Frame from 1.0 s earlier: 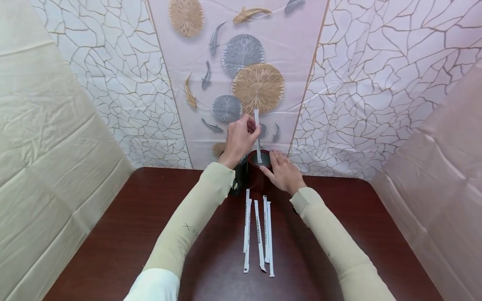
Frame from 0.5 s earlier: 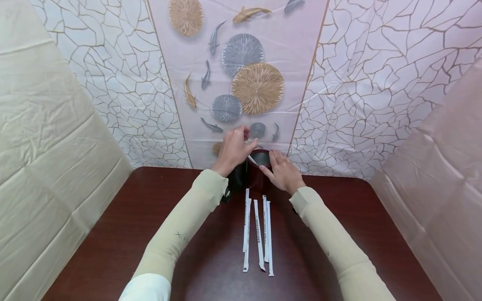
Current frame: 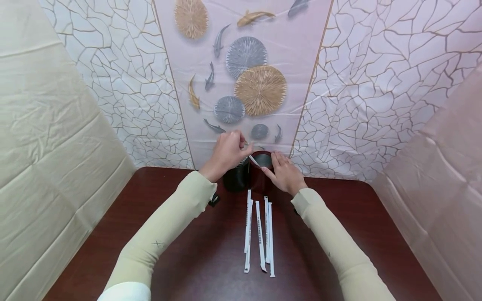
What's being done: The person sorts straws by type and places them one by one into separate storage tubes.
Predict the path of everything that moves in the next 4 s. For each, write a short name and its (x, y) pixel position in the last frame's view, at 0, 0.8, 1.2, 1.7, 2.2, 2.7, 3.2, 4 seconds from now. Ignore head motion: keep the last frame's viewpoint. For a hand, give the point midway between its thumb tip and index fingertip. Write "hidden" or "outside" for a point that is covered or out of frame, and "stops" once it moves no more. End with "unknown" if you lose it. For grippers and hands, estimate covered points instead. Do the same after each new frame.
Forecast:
left hand: (252, 145) (246, 186) (247, 198) (250, 201) (252, 200) (253, 201) (254, 200) (253, 197)

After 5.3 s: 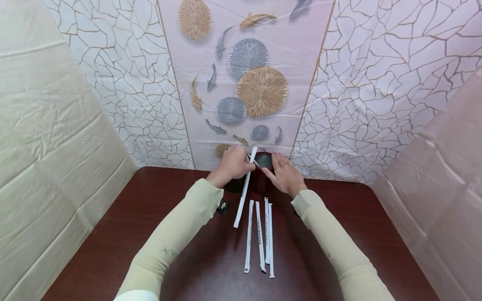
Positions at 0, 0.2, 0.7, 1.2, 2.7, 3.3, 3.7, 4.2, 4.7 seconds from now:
white paper-wrapped straw: (246, 186) (248, 174) (256, 139) (258, 129) (253, 157) stops
left hand: (253, 167) (253, 156) (261, 122) (260, 117) (252, 161) (252, 198) (253, 211) (255, 216) (257, 218)

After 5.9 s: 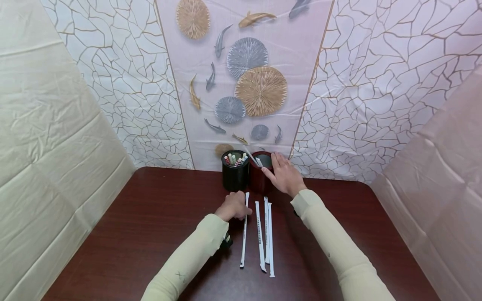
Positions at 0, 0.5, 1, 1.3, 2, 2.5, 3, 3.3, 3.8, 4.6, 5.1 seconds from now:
white paper-wrapped straw: (245, 230) (243, 221) (243, 204) (244, 191) (250, 157) (259, 127) (262, 118) (261, 127) (260, 144) (264, 161) (264, 161)
left hand: (252, 211) (251, 202) (252, 185) (252, 172) (254, 143) (262, 115) (265, 109) (263, 119) (263, 137) (255, 138) (255, 158)

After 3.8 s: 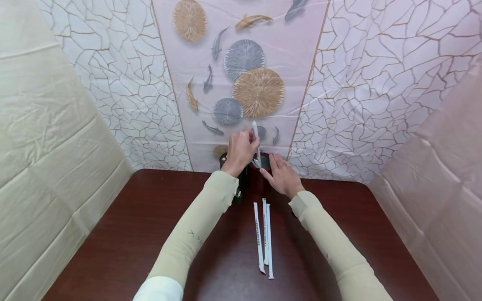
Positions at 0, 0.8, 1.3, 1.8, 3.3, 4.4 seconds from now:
white paper-wrapped straw: (258, 145) (263, 163) stops
left hand: (261, 139) (252, 139) (252, 159) (253, 183) (258, 216) (259, 214)

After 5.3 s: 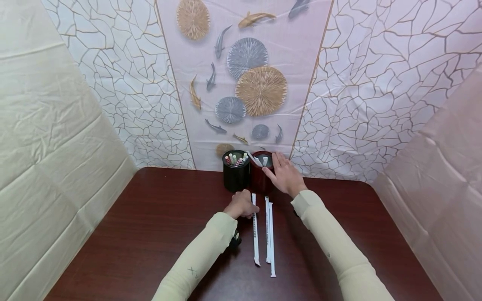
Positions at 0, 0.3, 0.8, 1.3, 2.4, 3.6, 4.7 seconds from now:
white paper-wrapped straw: (255, 230) (254, 226) (252, 219) (251, 208) (250, 165) (252, 116) (267, 161)
left hand: (259, 209) (258, 206) (257, 198) (257, 187) (254, 147) (254, 107) (252, 136)

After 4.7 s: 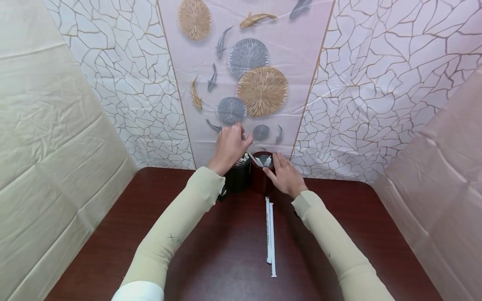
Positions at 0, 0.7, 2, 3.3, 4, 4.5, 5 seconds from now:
white paper-wrapped straw: (268, 230) (268, 230) (268, 230) (267, 228) (267, 228) (264, 225) (257, 221)
left hand: (253, 136) (249, 164) (268, 209) (271, 210) (271, 207) (269, 206) (264, 201)

